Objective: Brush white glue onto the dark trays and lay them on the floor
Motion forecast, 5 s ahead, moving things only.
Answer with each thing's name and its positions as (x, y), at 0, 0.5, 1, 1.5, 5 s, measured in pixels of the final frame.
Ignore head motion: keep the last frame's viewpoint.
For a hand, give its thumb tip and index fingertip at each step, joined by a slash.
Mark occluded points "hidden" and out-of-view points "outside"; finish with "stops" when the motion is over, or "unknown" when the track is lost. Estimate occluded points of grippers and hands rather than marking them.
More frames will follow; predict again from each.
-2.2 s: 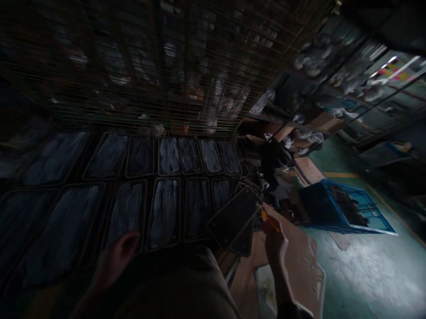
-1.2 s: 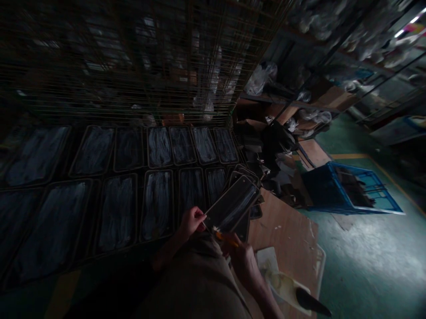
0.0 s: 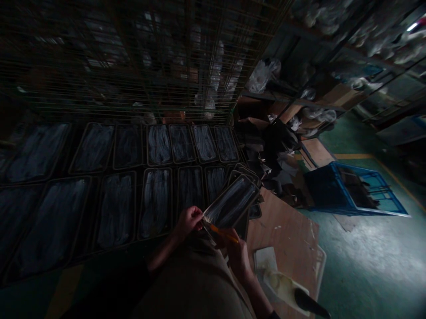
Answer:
orange-handled brush: (220, 231) (261, 199) (231, 242) (233, 245) (286, 296)
left hand: (205, 213)/(202, 215) (208, 215)/(202, 218) (208, 219)/(203, 220) (209, 219)/(203, 220) (174, 199)/(167, 200)
right hand: (226, 235)/(220, 234) (262, 201)/(258, 195) (240, 246)/(233, 243) (242, 251)/(235, 246) (294, 297)/(289, 298)

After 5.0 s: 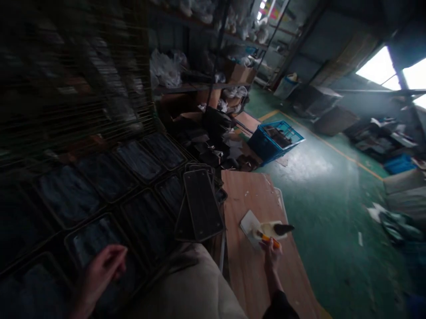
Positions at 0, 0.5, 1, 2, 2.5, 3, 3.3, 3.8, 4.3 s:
orange-handled brush: (268, 239) (267, 237) (264, 238) (265, 242) (259, 221) (252, 193) (225, 180) (210, 178) (210, 227)
left hand: (125, 245)/(120, 250) (202, 226)/(191, 231) (208, 223)/(195, 232) (210, 229)/(198, 237) (198, 226)/(192, 231) (191, 227)/(186, 229) (190, 229)/(185, 232) (187, 233)/(183, 234) (187, 233)/(182, 234)
right hand: (271, 236)/(270, 239) (267, 235)/(265, 235) (264, 240)/(262, 235) (270, 235)/(267, 235) unknown

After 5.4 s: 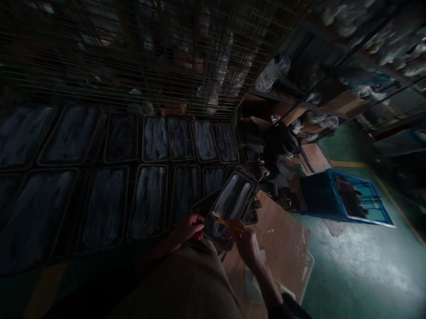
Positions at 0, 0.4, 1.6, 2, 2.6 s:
orange-handled brush: (225, 222) (246, 206) (239, 223) (241, 224) (238, 245)
right hand: (231, 228)/(226, 223) (254, 209)/(249, 207) (244, 232)/(239, 228) (247, 234)/(242, 228) (248, 250)/(242, 245)

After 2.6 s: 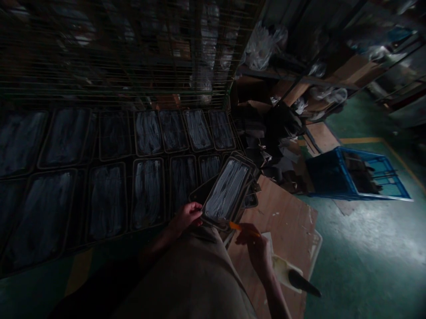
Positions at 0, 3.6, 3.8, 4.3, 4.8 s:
orange-handled brush: (235, 227) (251, 194) (254, 194) (256, 193) (262, 192)
dark rectangular tray: (228, 190) (106, 135) stops
dark rectangular tray: hidden (216, 189) (216, 189) (220, 190) (225, 195)
left hand: (204, 212)/(202, 209) (82, 157)/(79, 152) (138, 174)/(142, 171) (200, 189)/(197, 185) (211, 192)/(205, 193)
right hand: (245, 230)/(240, 226) (229, 189)/(235, 185) (242, 196)/(242, 191) (245, 201)/(242, 190) (250, 201)/(247, 191)

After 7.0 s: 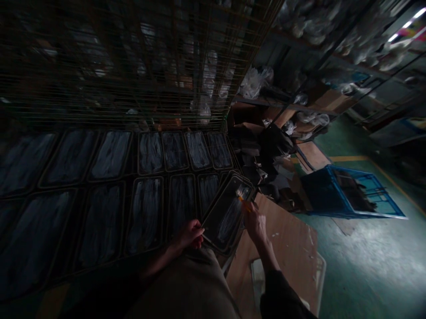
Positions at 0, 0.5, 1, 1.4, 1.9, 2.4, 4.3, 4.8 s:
orange-handled brush: (246, 203) (244, 190) (222, 234) (233, 221) (228, 246) (237, 229) hidden (266, 217)
dark rectangular tray: (228, 211) (228, 210) (228, 210) (227, 211) (229, 212) (228, 214) outside outside
left hand: (207, 227)/(200, 229) (206, 228)/(199, 230) (204, 229)/(200, 230) (204, 230)/(200, 229) (204, 230)/(199, 230) (205, 228)/(200, 229) (41, 274)/(50, 265) unknown
right hand: (244, 207)/(241, 204) (246, 193)/(243, 189) (224, 241)/(218, 237) (239, 227)/(234, 224) (239, 246)/(231, 247) (246, 227)/(241, 230) unknown

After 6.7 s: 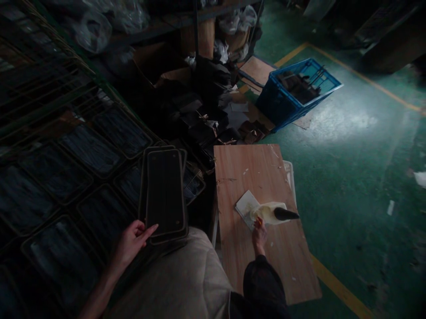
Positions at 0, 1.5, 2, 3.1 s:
orange-handled brush: hidden hidden (182, 170) (148, 220)
left hand: (158, 225)/(145, 232) (153, 223)/(144, 232) (149, 223)/(145, 229) (145, 228)/(144, 230)

